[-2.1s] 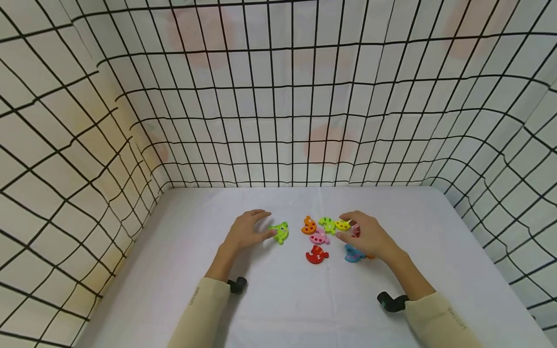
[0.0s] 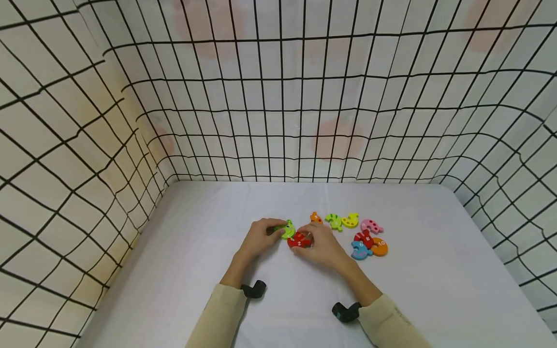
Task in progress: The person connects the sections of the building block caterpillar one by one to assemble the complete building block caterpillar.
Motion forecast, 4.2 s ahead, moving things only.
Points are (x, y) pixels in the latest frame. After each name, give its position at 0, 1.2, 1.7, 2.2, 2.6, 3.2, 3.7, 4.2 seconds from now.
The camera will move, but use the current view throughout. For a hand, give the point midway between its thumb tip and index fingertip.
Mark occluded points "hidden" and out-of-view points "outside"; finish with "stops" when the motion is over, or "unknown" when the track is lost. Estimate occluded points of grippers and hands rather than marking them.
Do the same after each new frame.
orange spotted caterpillar block: (316, 219) (316, 219) (316, 219) (316, 222) (316, 223) (314, 234) (303, 242) (300, 243)
right hand: (299, 241) (297, 240) (320, 230) (317, 222) (315, 222) (315, 232) (303, 240) (300, 242)

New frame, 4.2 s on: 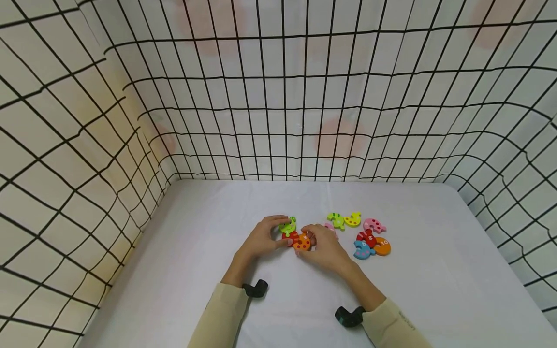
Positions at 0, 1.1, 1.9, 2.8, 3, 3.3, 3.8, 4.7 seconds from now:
pink spotted caterpillar block: (329, 226) (329, 232) (322, 235) (320, 231) (317, 230) (310, 232) (307, 236) (307, 237)
right hand: (302, 242) (325, 231) (325, 237) (321, 232) (318, 231) (312, 232) (308, 236) (308, 237)

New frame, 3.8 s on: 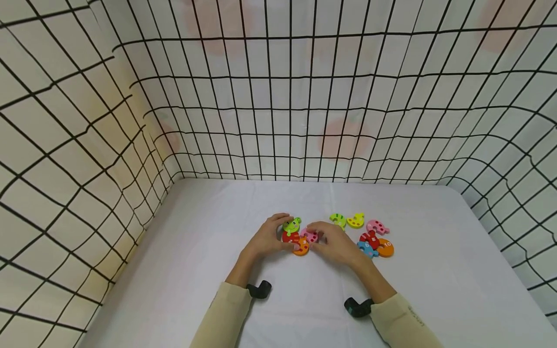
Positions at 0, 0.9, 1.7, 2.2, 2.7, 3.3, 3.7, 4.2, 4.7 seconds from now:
green spotted caterpillar block: (338, 220) (338, 220) (338, 226) (336, 230) (334, 230) (323, 230) (318, 231) stops
right hand: (311, 237) (311, 238) (338, 227) (337, 231) (336, 232) (326, 232) (320, 233) stops

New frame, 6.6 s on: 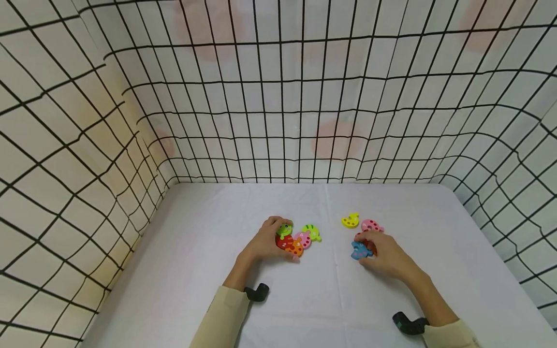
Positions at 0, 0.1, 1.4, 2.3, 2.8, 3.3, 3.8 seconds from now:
blue caterpillar block: (360, 251) (357, 252) (341, 238) (320, 234) stops
right hand: (359, 250) (357, 251) (342, 239) (320, 232) stops

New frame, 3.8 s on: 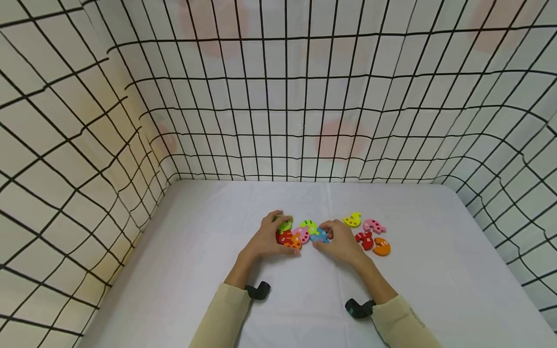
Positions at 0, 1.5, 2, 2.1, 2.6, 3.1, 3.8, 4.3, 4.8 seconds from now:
yellow spotted caterpillar block: (353, 220) (354, 218) (353, 219) (353, 219) (349, 223) (346, 230) (334, 235) (327, 241) (326, 242)
right hand: (320, 235) (354, 218) (355, 217) (354, 218) (351, 221) (349, 229) (336, 235) (328, 240) (327, 242)

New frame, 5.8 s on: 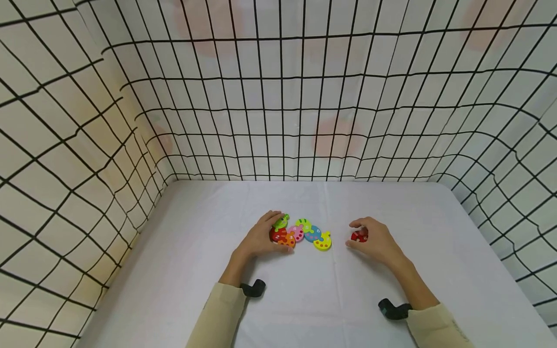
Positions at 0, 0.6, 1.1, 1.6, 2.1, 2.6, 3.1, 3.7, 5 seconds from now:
red caterpillar block: (360, 236) (361, 237) (357, 238) (350, 234) (340, 231) (333, 231) stops
right hand: (352, 234) (361, 239) (357, 240) (352, 236) (341, 232) (335, 232) (333, 235) (340, 230) (371, 223)

